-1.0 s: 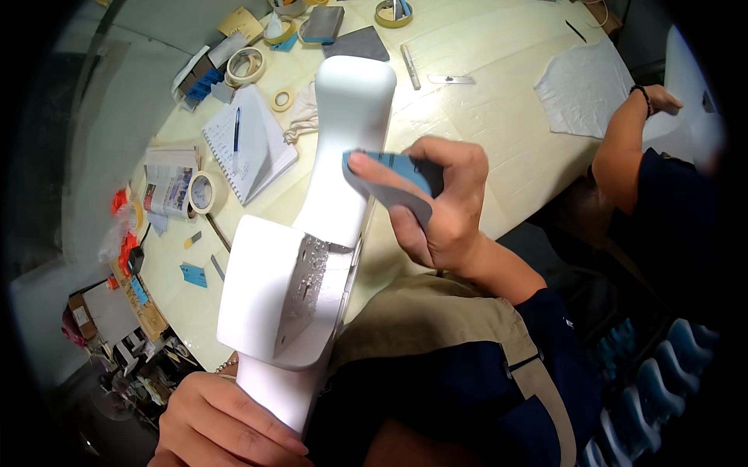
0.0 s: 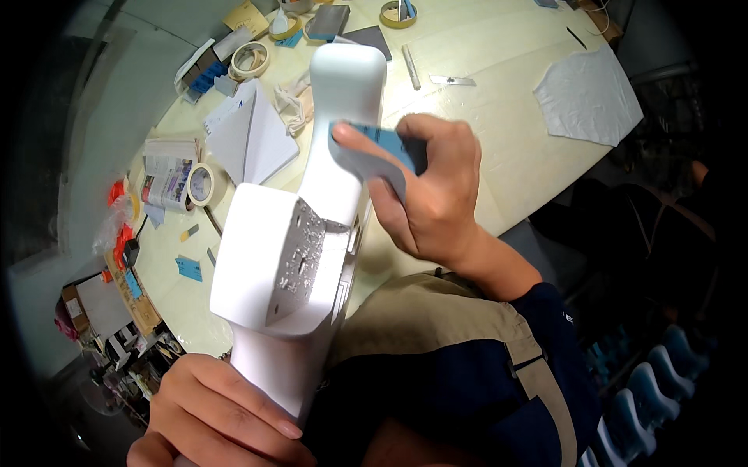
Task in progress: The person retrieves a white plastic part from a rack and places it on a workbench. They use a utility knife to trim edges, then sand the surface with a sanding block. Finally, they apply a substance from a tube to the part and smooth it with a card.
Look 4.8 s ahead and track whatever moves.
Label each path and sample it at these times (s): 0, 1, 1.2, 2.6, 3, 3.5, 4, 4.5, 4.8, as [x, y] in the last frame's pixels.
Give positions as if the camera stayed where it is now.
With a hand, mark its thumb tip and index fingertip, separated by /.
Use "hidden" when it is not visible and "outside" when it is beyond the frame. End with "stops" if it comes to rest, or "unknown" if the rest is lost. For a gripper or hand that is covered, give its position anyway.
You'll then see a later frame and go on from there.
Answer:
white guitar body: [292, 248] [307, 252] [315, 265] [335, 244] [309, 262] stops
blue and grey sandpaper sheet: [386, 154] [451, 147] [420, 99] [413, 101] stops
narrow masking tape roll: [282, 97] [282, 97] [282, 97] [264, 51] hidden hidden hidden hidden hidden
left hand: [187, 457]/[214, 459] outside outside outside [75, 173]/[155, 88] [342, 196]/outside [382, 206]/outside [405, 227]/outside [403, 229]/outside
right hand: [385, 178]/[355, 133] [450, 140]/[426, 131] [427, 104]/[417, 95] [301, 51]/[298, 56] outside [353, 192]/[314, 65] [368, 199]/[352, 113] [403, 205]/[385, 152] [483, 157]/[488, 59]

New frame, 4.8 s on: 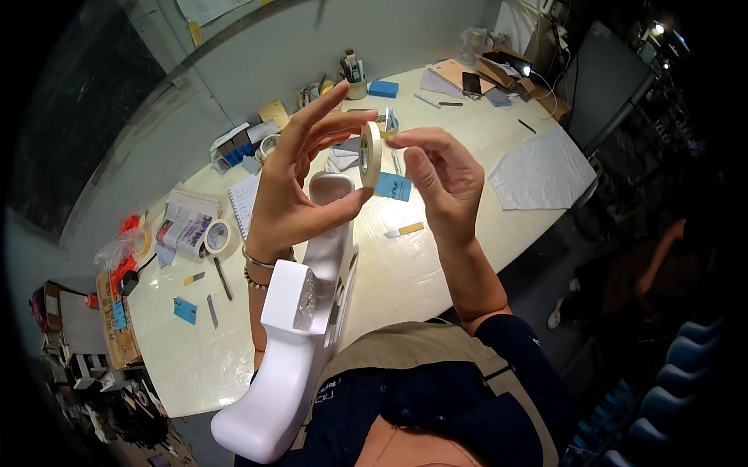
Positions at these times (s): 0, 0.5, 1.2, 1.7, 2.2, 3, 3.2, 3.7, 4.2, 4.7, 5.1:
white guitar body: [302, 304] [302, 304] [302, 304] [302, 304] [302, 304] [302, 304] [302, 304] [300, 307] [299, 304] [295, 301] [280, 355]
narrow masking tape roll: [369, 155] [361, 158] [329, 147] [333, 152] [372, 182] [404, 137] [396, 121] [375, 200] [383, 185] [311, 202] hidden
small strip of masking tape: hidden hidden hidden hidden [348, 172] [349, 172] [349, 172] [366, 213] [347, 204] hidden hidden
left hand: [369, 197]/[346, 85] [334, 166]/[319, 139] [323, 170]/[310, 160] [326, 172]/[311, 169] [335, 174]/[323, 156] [341, 179]/[326, 168] [339, 179]/[332, 164] [357, 154]/[363, 174] [358, 152]/[364, 172] [353, 188]/[353, 157] [343, 171]/[326, 164]
right hand: [398, 161]/[396, 127] [371, 181]/[382, 162] [334, 184]/[353, 172] [339, 185]/[357, 173] [354, 181]/[372, 166] [362, 184]/[375, 139] [349, 180]/[365, 163] [376, 220]/[378, 221] [345, 213]/[365, 210] [367, 212]/[377, 164] [375, 152]/[374, 130]

